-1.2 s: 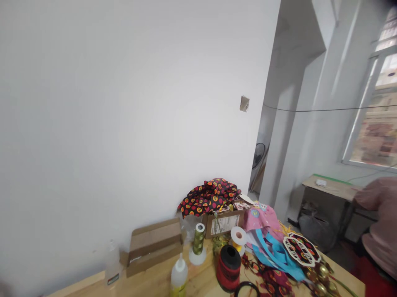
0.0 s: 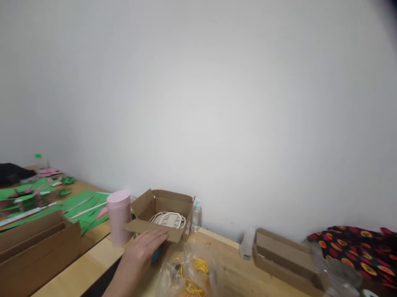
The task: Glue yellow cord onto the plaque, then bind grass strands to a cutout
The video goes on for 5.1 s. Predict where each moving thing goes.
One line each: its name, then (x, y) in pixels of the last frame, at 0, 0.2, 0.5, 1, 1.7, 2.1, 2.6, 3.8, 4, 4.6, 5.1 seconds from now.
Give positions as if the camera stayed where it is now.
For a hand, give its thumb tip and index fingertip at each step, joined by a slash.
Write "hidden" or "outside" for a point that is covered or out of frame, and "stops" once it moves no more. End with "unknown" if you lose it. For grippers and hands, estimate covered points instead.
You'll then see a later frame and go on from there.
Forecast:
open cardboard box of wooden cutouts: (163, 216) (164, 216) (162, 217) (162, 214) (160, 215) (161, 214) (161, 212) (158, 213) (155, 213) (123, 222) (123, 222)
solid scalloped wooden cutout: hidden hidden hidden hidden hidden hidden hidden (162, 194) (164, 191) (163, 214) (166, 231)
thin wooden ring frame: hidden hidden hidden hidden hidden hidden hidden (163, 200) (162, 200) (165, 230) (168, 247)
thin wooden ring frame: hidden hidden hidden hidden hidden hidden hidden (163, 202) (162, 204) (164, 235) (174, 268)
left hand: (154, 243)/(168, 236) (154, 242)/(168, 234) (158, 247)/(168, 238) (159, 247)/(167, 239) (159, 248)/(167, 240) (159, 248)/(167, 240) (159, 247)/(168, 240) (161, 246)/(167, 238) (156, 245)/(158, 233) (151, 216)/(150, 206) (153, 232)/(151, 223)

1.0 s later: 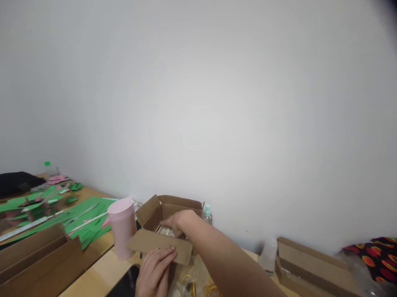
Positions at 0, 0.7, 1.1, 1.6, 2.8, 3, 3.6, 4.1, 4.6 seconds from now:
open cardboard box of wooden cutouts: (167, 227) (165, 229) (166, 228) (165, 228) (161, 233) (156, 238) hidden hidden hidden
solid scalloped wooden cutout: hidden hidden hidden hidden (167, 201) (168, 200) (167, 230) (172, 251) (117, 292)
thin wooden ring frame: hidden hidden hidden hidden (168, 208) (166, 211) (171, 250) (175, 273) (97, 294)
thin wooden ring frame: hidden hidden hidden hidden (169, 210) (166, 215) (171, 257) outside (181, 208)
left hand: (166, 265)/(175, 255) (166, 266)/(175, 256) (166, 266)/(175, 257) (166, 265)/(176, 257) (169, 264)/(175, 254) (163, 264)/(164, 250) (154, 233)/(153, 219) (157, 253)/(154, 240) (133, 266)/(130, 253)

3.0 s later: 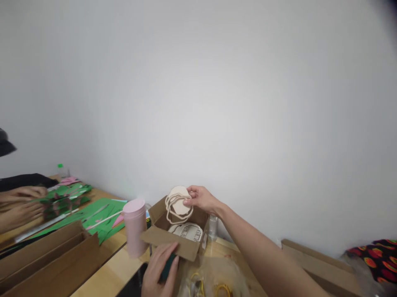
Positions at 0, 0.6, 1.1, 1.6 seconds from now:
open cardboard box of wooden cutouts: (177, 229) (153, 256) stops
solid scalloped wooden cutout: (179, 200) (181, 227) (186, 246) (138, 282)
thin wooden ring frame: (178, 210) (185, 245) (189, 266) (120, 282)
thin wooden ring frame: (178, 214) (185, 251) (199, 292) (191, 208)
left hand: (175, 260)/(176, 247) (169, 229)/(166, 218) (172, 247)/(168, 236) (150, 259)/(147, 247)
right hand: (180, 204)/(182, 197) (184, 229)/(182, 216) (199, 264)/(197, 241) (191, 192)/(190, 190)

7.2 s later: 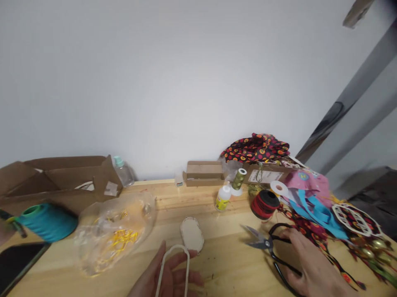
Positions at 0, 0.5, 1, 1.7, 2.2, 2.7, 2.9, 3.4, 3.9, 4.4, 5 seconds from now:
thin wooden ring frame: (172, 272) (188, 277) (196, 249) (184, 242) (194, 254) (208, 261) (206, 262) (201, 269) (199, 267) (196, 264) (193, 266)
black scissors: (270, 246) (229, 256) (220, 242) (221, 263) (226, 263) (238, 271) (236, 269) (239, 257) (230, 266) (228, 266) (225, 273)
left hand: (171, 242)/(197, 253) (194, 233)/(215, 286) unknown
right hand: (290, 261)/(279, 236) (214, 270)/(221, 241) (207, 245)/(214, 235) (219, 283)/(218, 253) (219, 273)/(222, 255) (237, 279)/(234, 263) (234, 278)/(230, 265) (237, 265)/(235, 252) (233, 273)/(227, 261) (238, 272)/(229, 256) (235, 286)/(224, 270)

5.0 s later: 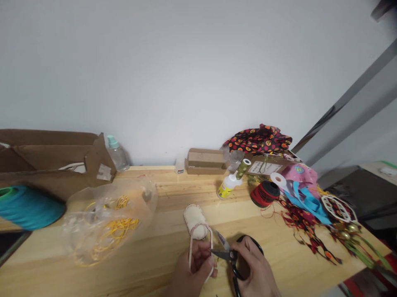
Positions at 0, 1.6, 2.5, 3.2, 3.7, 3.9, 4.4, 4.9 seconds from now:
thin wooden ring frame: (201, 251) hidden (203, 252) (194, 234) (190, 236) (193, 235) (192, 236) (196, 234)
black scissors: (232, 257) (244, 246) (216, 227) (218, 221) (214, 218) (216, 218) (233, 208) (227, 217)
right hand: (238, 266)/(228, 253) (232, 247)/(228, 235) (211, 231)/(208, 222) (220, 226)/(216, 219) (213, 223)/(214, 218) (214, 224)/(216, 221) (224, 215)/(224, 208) (220, 230)/(219, 213)

